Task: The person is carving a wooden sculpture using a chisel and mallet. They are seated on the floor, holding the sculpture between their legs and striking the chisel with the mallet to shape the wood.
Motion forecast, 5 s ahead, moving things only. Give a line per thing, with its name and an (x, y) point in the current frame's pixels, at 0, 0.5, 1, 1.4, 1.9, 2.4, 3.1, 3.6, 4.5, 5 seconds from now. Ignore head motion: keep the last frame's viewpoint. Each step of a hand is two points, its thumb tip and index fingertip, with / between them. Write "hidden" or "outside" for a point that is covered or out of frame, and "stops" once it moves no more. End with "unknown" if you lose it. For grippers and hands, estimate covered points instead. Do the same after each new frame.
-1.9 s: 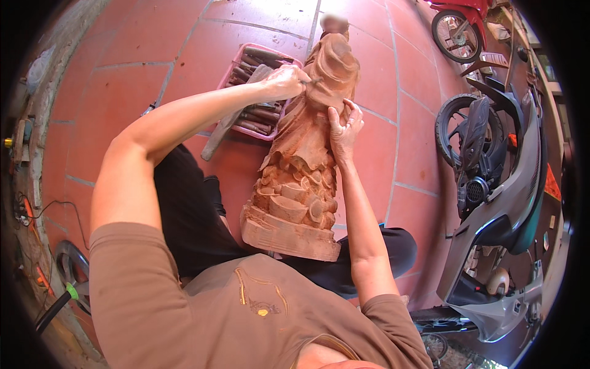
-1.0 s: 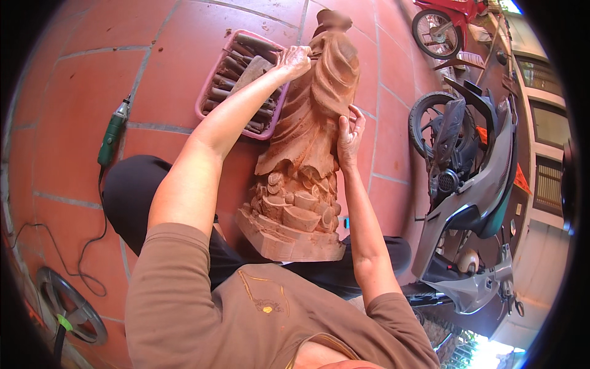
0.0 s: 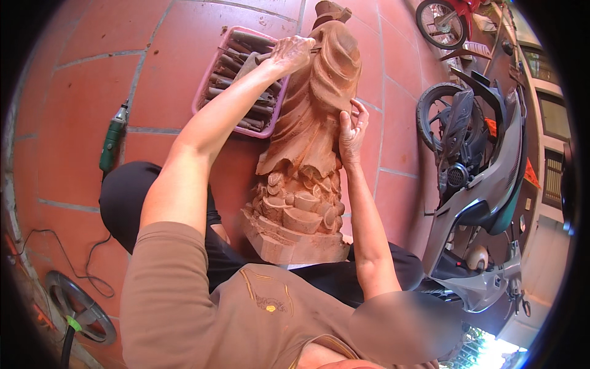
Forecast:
wood-handled chisel: (289, 54) (293, 47) (280, 54) (286, 53) (283, 43) (282, 58) (290, 35) (289, 29) (302, 26) (299, 11)
left hand: (307, 48)/(306, 49) (310, 42)/(309, 41) (302, 52)/(301, 51) (307, 46)/(307, 46) (305, 37)/(303, 37) (303, 59)/(301, 60) (310, 34)/(310, 34) (307, 32)/(305, 31) (320, 28)/(319, 27) (315, 20)/(313, 20)
right hand: (340, 112)/(352, 101) (340, 114)/(352, 104) (338, 115)/(351, 104) (338, 114)/(351, 102) (337, 113)/(350, 102) (336, 112)/(349, 102) (329, 111)/(347, 99) stops

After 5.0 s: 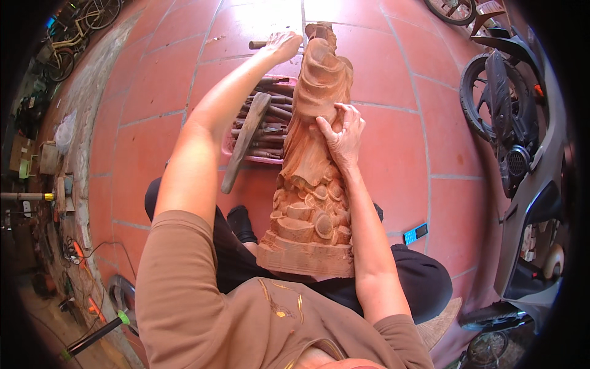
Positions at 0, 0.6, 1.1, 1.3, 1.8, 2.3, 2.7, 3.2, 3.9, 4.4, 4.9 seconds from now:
wood-handled chisel: (277, 44) (273, 53) (277, 56) (274, 66) (279, 57) (273, 85) (272, 103) (281, 116) (281, 90) (287, 81) (254, 50)
left hand: (293, 45)/(293, 45) (293, 56)/(292, 57) (293, 55)/(293, 55) (294, 62)/(295, 63) (297, 55)/(296, 55) (294, 75)/(292, 80) (285, 104)/(291, 102) (294, 124)/(304, 115) (298, 89)/(301, 92) (301, 80)/(304, 85) (268, 43)/(272, 45)
right hand: (317, 120)/(338, 105) (317, 120)/(338, 106) (315, 120)/(337, 105) (318, 121)/(339, 106) (317, 121)/(338, 106) (317, 119)/(339, 105) (318, 117)/(336, 99) (316, 116)/(318, 112) (317, 110)/(321, 109) (319, 109)/(322, 107) (324, 105)/(324, 104)

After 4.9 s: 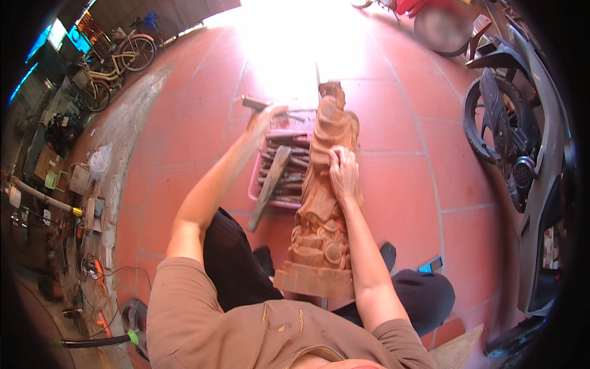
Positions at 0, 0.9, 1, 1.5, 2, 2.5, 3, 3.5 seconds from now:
wood-handled chisel: (273, 111) (300, 103) (300, 103) (301, 104) (300, 105) (297, 112) (301, 106) (300, 104)
left hand: (283, 105)/(287, 106) (312, 102)/(311, 101) (313, 102)/(311, 101) (313, 103)/(313, 101) (312, 105)/(313, 103) (311, 113)/(311, 112) (311, 105)/(311, 104) (311, 102)/(311, 102)

